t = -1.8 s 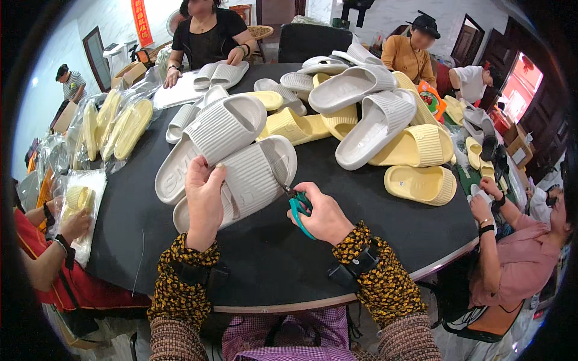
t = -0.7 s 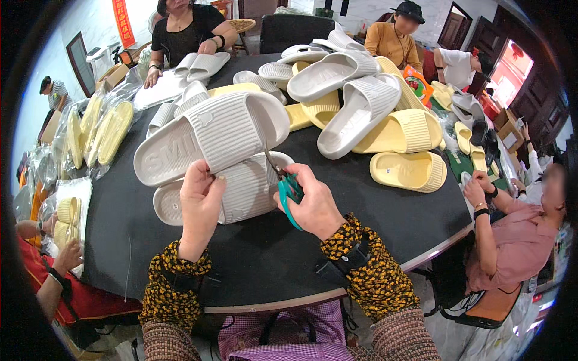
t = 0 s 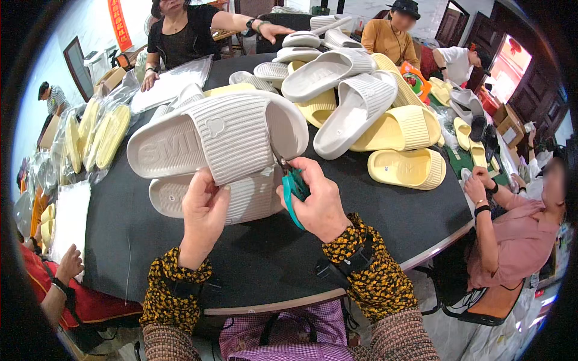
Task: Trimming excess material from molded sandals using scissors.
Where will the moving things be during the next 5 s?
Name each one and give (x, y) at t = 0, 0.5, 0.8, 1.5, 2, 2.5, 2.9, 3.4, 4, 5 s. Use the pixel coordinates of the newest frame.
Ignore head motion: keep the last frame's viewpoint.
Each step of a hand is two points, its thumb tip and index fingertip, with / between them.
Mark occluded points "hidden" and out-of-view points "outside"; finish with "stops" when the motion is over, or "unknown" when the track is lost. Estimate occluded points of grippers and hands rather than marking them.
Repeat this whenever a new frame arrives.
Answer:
teal-handled scissors: (291, 181) (292, 184) (294, 183) (299, 172) (273, 196) (268, 180) (271, 186) (266, 198) (265, 193) (272, 192)
pair of gray ribbed sandals: (219, 157) (219, 157) (220, 155) (210, 152) (240, 119) (376, 200) (381, 193) (381, 192) (386, 187) (386, 187)
left hand: (225, 187)/(224, 173) (225, 190)/(225, 177) (225, 190)/(226, 176) (188, 170)/(189, 152) (210, 135)/(210, 101) (397, 193)/(393, 162) (393, 244)/(411, 214) (384, 240)/(407, 229) (383, 217)/(399, 199) (181, 160)/(180, 156)
right hand: (281, 189)/(293, 161) (281, 187)/(295, 160) (281, 188)/(295, 162) (285, 176)/(299, 158) (266, 177)/(274, 164) (256, 182)/(265, 167) (262, 194)/(271, 177) (259, 209)/(263, 192) (257, 205)/(257, 195) (265, 204)/(270, 190)

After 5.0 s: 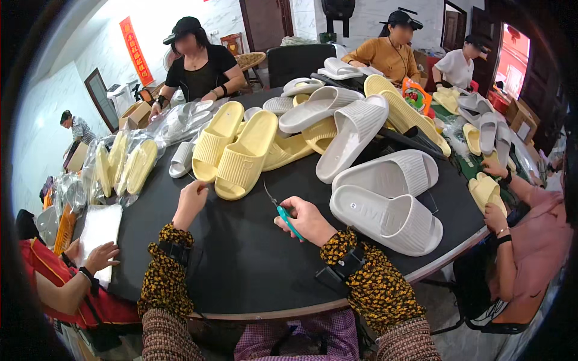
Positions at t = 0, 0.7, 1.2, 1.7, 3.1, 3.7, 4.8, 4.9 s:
teal-handled scissors: (282, 212) (280, 213) (287, 200) (290, 200) (279, 228) (280, 229) (284, 221) (284, 221)
pair of yellow ribbed sandals: (233, 150) (235, 150) (216, 180) (235, 211) (201, 204) (212, 202) (231, 207) (231, 207)
left hand: (204, 187)/(203, 184) (221, 160)/(230, 151) (212, 176)/(208, 170) (229, 203)/(225, 206) (202, 216)/(190, 197) (220, 225)/(206, 199) (236, 239)/(233, 211) (236, 239)/(233, 211)
right hand: (275, 221)/(281, 211) (274, 221)/(280, 209) (277, 206)/(286, 196) (282, 205)/(289, 193) (272, 240)/(275, 216) (274, 237)/(276, 214) (276, 229)/(283, 203) (276, 229)/(283, 202)

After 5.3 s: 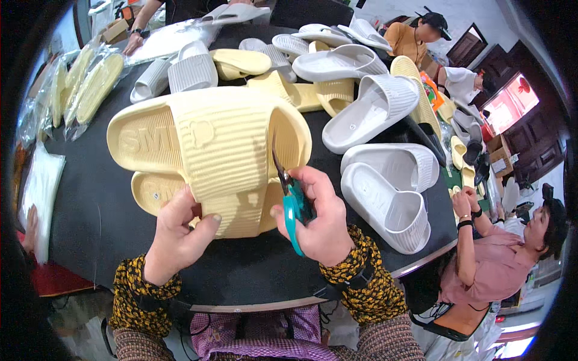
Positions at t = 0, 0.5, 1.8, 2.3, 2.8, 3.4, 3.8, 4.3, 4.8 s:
teal-handled scissors: (292, 199) (297, 196) (317, 166) (318, 162) (304, 161) (297, 162) (297, 164) (291, 158) hidden
pair of yellow ribbed sandals: (210, 161) (209, 162) (216, 196) (223, 201) (230, 213) (230, 213) (229, 211) (212, 214) (382, 117)
left hand: (213, 215)/(216, 180) (216, 217)/(223, 193) (220, 226)/(220, 180) (215, 227)/(222, 192) (213, 217)/(217, 187) (194, 192)/(201, 178) (212, 214)/(216, 192) (181, 206)/(183, 194) (357, 96)/(360, 79)
right hand: (277, 208)/(296, 172) (279, 206)/(298, 171) (304, 169)/(313, 154) (305, 163)/(318, 147) (291, 166)/(309, 148) (286, 168)/(304, 150) (286, 168)/(303, 150) (281, 160)/(295, 145) (248, 155)/(263, 131)

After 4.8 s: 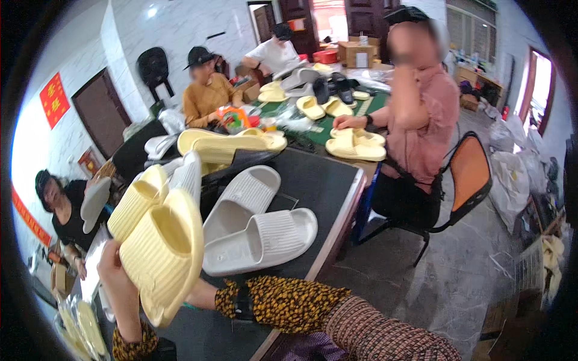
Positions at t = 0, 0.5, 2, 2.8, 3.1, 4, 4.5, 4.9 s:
pair of yellow ribbed sandals: (157, 236) (241, 222) (314, 166) stops
left hand: (137, 249)/(132, 239) (202, 251)/(201, 240) (275, 293)/(267, 274) outside outside outside outside outside
right hand: (173, 295)/(166, 276) (178, 302)/(170, 287) (186, 311)/(182, 294) (185, 312)/(181, 298) stops

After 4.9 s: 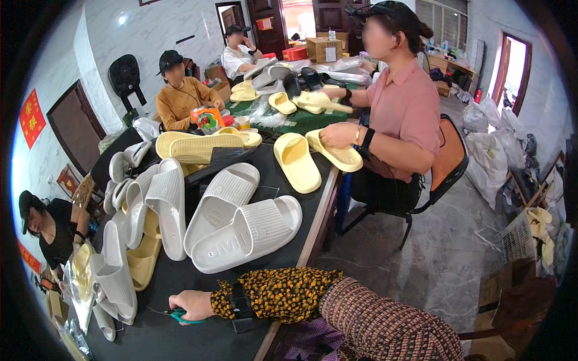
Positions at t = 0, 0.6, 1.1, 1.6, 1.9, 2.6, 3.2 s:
teal-handled scissors: (177, 313) (176, 321) (187, 311) (188, 308) (181, 304) (175, 296) (175, 296)
pair of gray ribbed sandals: (113, 273) (113, 273) (113, 273) (113, 273) (113, 273) (122, 279) (171, 338)
right hand: (182, 322)/(176, 308) (182, 326)/(172, 311) (190, 321)/(182, 306) (189, 318)/(181, 304) (182, 312)/(175, 297) (175, 308)/(168, 291) (175, 308)/(165, 292)

